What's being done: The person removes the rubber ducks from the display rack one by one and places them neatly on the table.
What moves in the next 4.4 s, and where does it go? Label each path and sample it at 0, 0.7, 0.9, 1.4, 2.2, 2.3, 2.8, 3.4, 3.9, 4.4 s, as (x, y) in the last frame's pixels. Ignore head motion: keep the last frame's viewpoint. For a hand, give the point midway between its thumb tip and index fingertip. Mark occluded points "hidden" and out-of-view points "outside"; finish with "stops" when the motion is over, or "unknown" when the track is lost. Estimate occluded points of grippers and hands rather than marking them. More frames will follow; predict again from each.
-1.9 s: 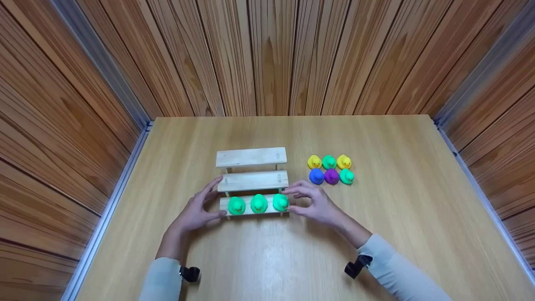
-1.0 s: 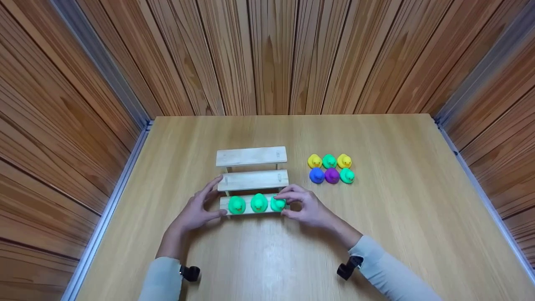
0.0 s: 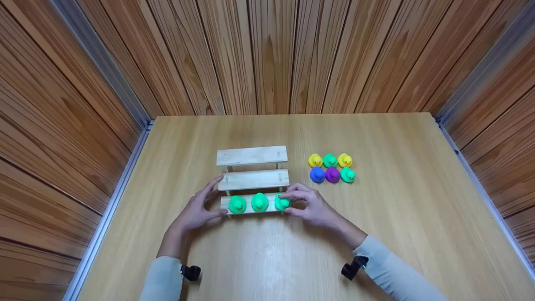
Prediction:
green rubber duck: (282, 202) (299, 198) (303, 197) (314, 192) (319, 190) stops
right hand: (285, 205) (302, 200) (307, 198) (318, 194) (322, 192) (322, 192) (322, 192) (324, 188) (314, 190) (300, 195)

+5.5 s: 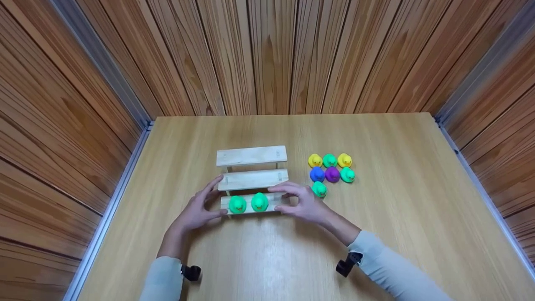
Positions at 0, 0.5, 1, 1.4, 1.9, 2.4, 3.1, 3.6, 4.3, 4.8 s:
green rubber duck: (260, 202) (260, 202) (259, 203) (260, 205) (261, 205) (266, 207) (286, 205) (301, 200) (324, 192) (335, 189)
right hand: (276, 201) (265, 206) (260, 208) (260, 209) (261, 209) (266, 212) (288, 209) (304, 205) (328, 197) (338, 193)

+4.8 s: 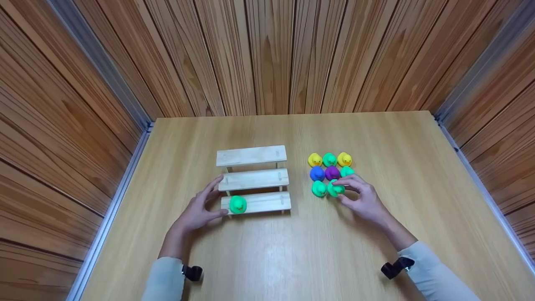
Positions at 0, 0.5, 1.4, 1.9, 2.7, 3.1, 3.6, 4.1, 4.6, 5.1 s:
right hand: (338, 192) (341, 193) (340, 191) (341, 189) (334, 183) (318, 186) (298, 189) (280, 193) (260, 201) (244, 204)

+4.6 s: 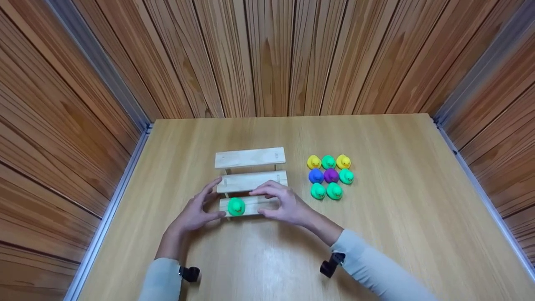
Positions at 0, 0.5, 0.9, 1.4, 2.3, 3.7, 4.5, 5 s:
green rubber duck: (237, 207) (237, 207) (237, 208) (236, 209) (240, 210) (270, 206) (295, 195) (315, 189)
right hand: (258, 203) (242, 206) (236, 210) (237, 213) (239, 214) (270, 210) (296, 199) (316, 193)

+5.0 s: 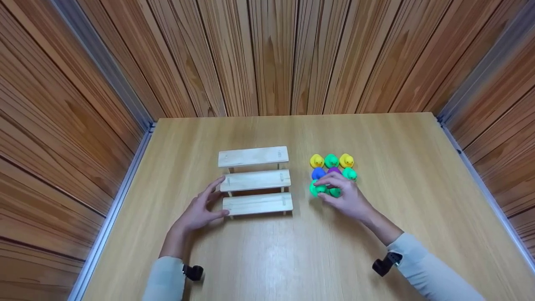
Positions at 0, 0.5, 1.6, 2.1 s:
green rubber duck: (318, 188) (341, 184) (355, 191) (355, 191)
right hand: (319, 192) (343, 187) (356, 191) (355, 192)

